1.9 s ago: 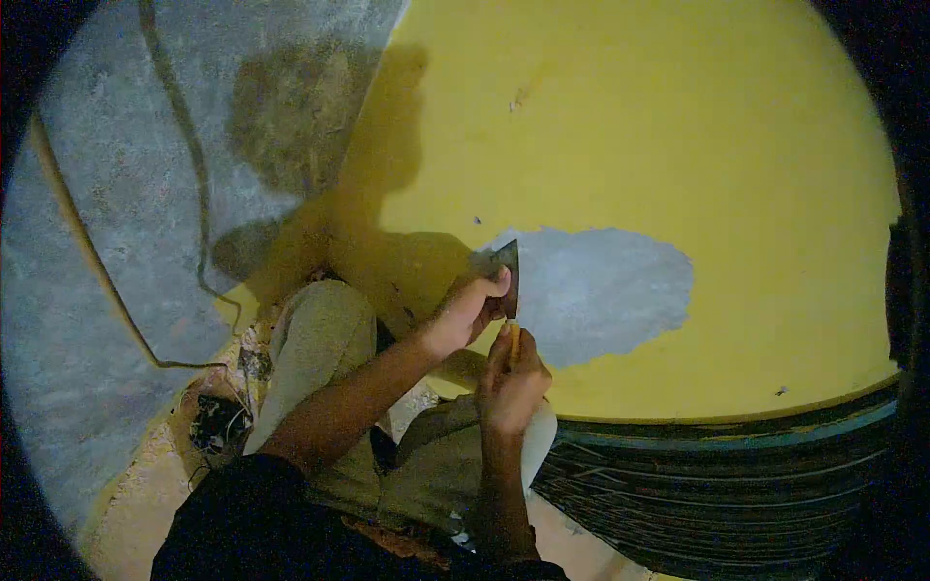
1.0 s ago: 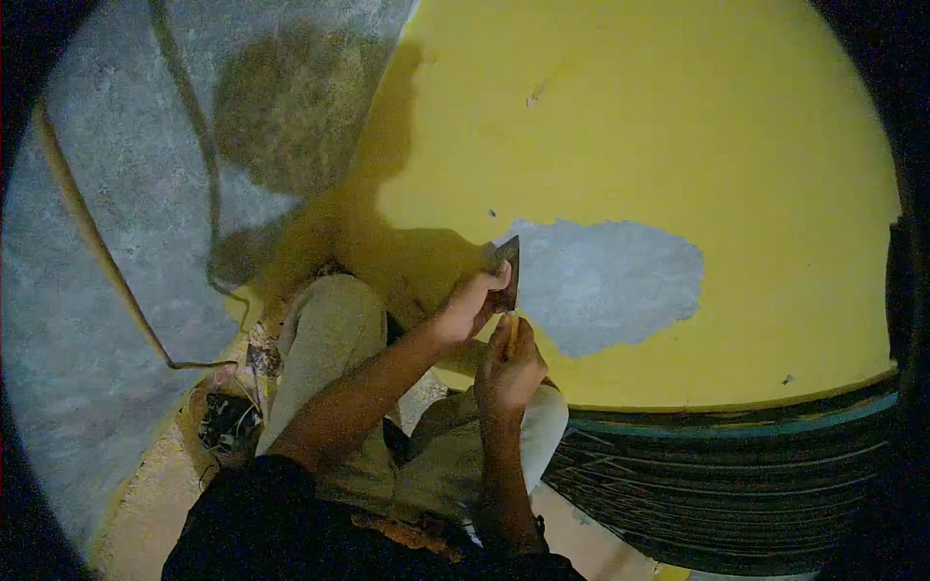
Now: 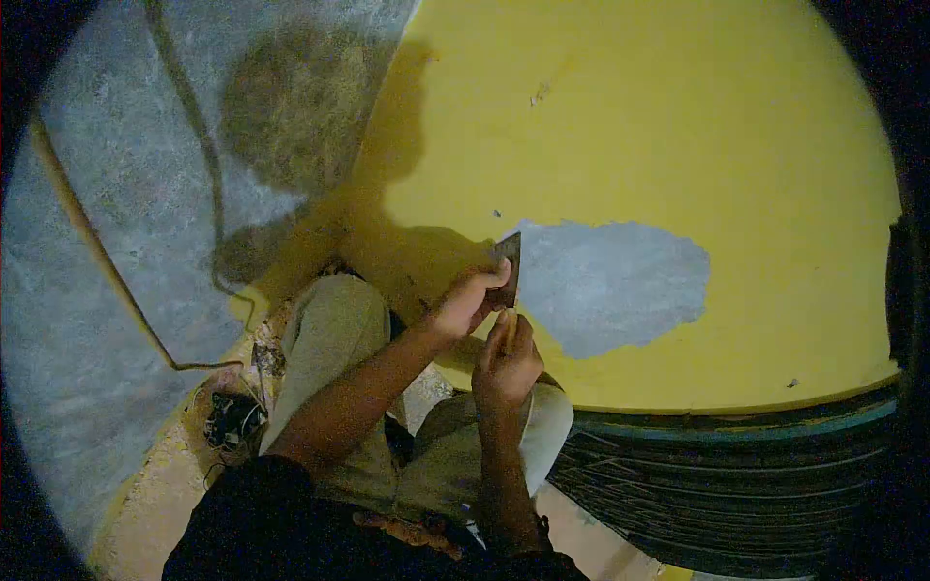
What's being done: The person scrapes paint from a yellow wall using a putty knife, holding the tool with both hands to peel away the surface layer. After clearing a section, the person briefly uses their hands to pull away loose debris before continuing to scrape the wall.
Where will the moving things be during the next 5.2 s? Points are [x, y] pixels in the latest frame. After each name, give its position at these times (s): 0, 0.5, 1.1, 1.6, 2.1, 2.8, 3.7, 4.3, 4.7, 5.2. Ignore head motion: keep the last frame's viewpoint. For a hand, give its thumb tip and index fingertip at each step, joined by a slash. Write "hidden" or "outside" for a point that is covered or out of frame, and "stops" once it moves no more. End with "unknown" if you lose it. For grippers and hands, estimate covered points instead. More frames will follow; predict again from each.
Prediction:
metal putty knife with yellow handle: [509, 290] [506, 290] [492, 289] [504, 302] [500, 296] [465, 253] [491, 293] [495, 289] [457, 243] [511, 304]
left hand: [506, 258]/[511, 286] [508, 270]/[509, 284] [490, 260]/[491, 285] [498, 284]/[507, 297] [498, 271]/[507, 287] [463, 228]/[475, 251] [493, 264]/[497, 286] [493, 261]/[499, 279] [452, 221]/[460, 239] [490, 278]/[500, 287]
right hand: [503, 318]/[508, 322] [493, 323]/[503, 322] [487, 317]/[493, 315] [489, 340]/[504, 336] [489, 327]/[497, 334] [455, 282]/[464, 284] [481, 318]/[485, 330] [491, 311]/[492, 321] [452, 262]/[459, 272] [499, 337]/[518, 326]

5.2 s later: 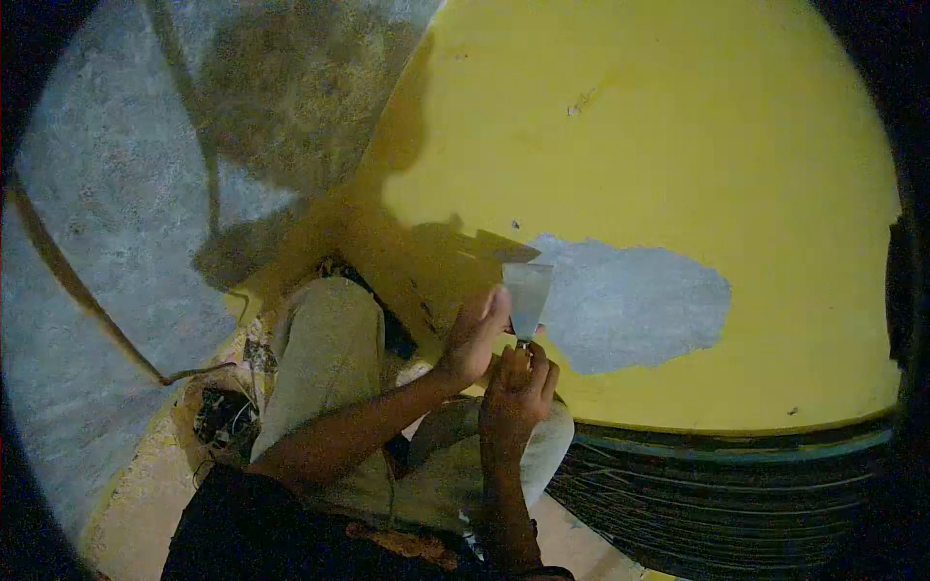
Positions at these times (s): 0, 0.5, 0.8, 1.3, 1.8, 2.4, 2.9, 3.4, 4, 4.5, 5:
metal putty knife with yellow handle: [525, 322] [521, 306] [515, 304] [483, 265] [524, 322] [529, 308] [521, 302] [476, 266] [462, 287] [489, 297] [525, 308]
left hand: [505, 294]/[513, 303] [514, 270]/[525, 293] [520, 271]/[520, 284] [479, 235]/[484, 262] [513, 280]/[539, 280] [527, 285]/[534, 307] [529, 281]/[525, 299] [473, 244]/[480, 271] [458, 266]/[468, 288] [480, 282]/[482, 304] [522, 286]/[519, 299]
right hand: [511, 356]/[531, 345] [519, 336]/[529, 335] [504, 336]/[510, 336] [477, 294]/[485, 292] [516, 358]/[537, 348] [530, 345]/[542, 339] [518, 332]/[515, 344] [473, 295]/[480, 305] [450, 336]/[464, 305] [496, 340]/[475, 334] [512, 350]/[536, 337]

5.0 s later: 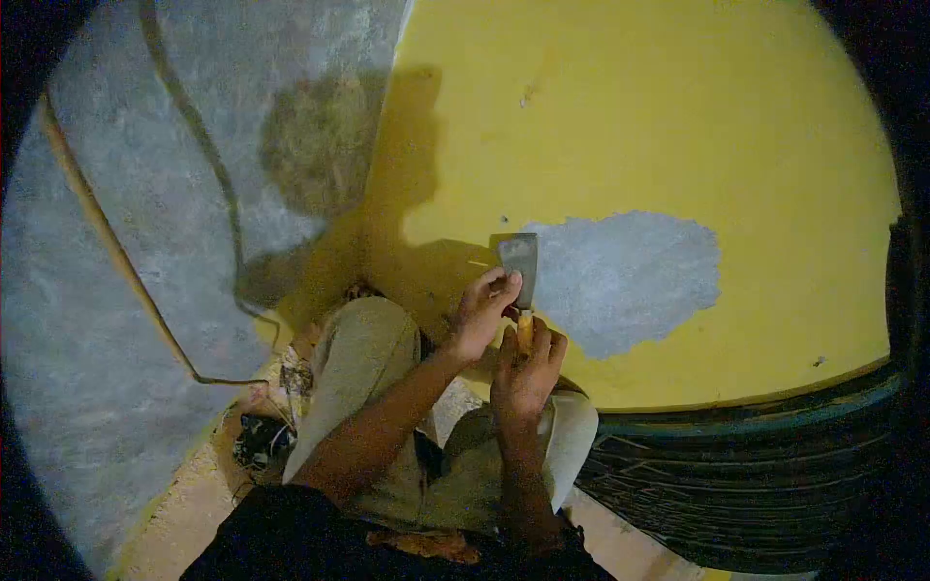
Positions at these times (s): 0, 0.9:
right hand: [513, 334]/[536, 318] [513, 327]/[521, 330]

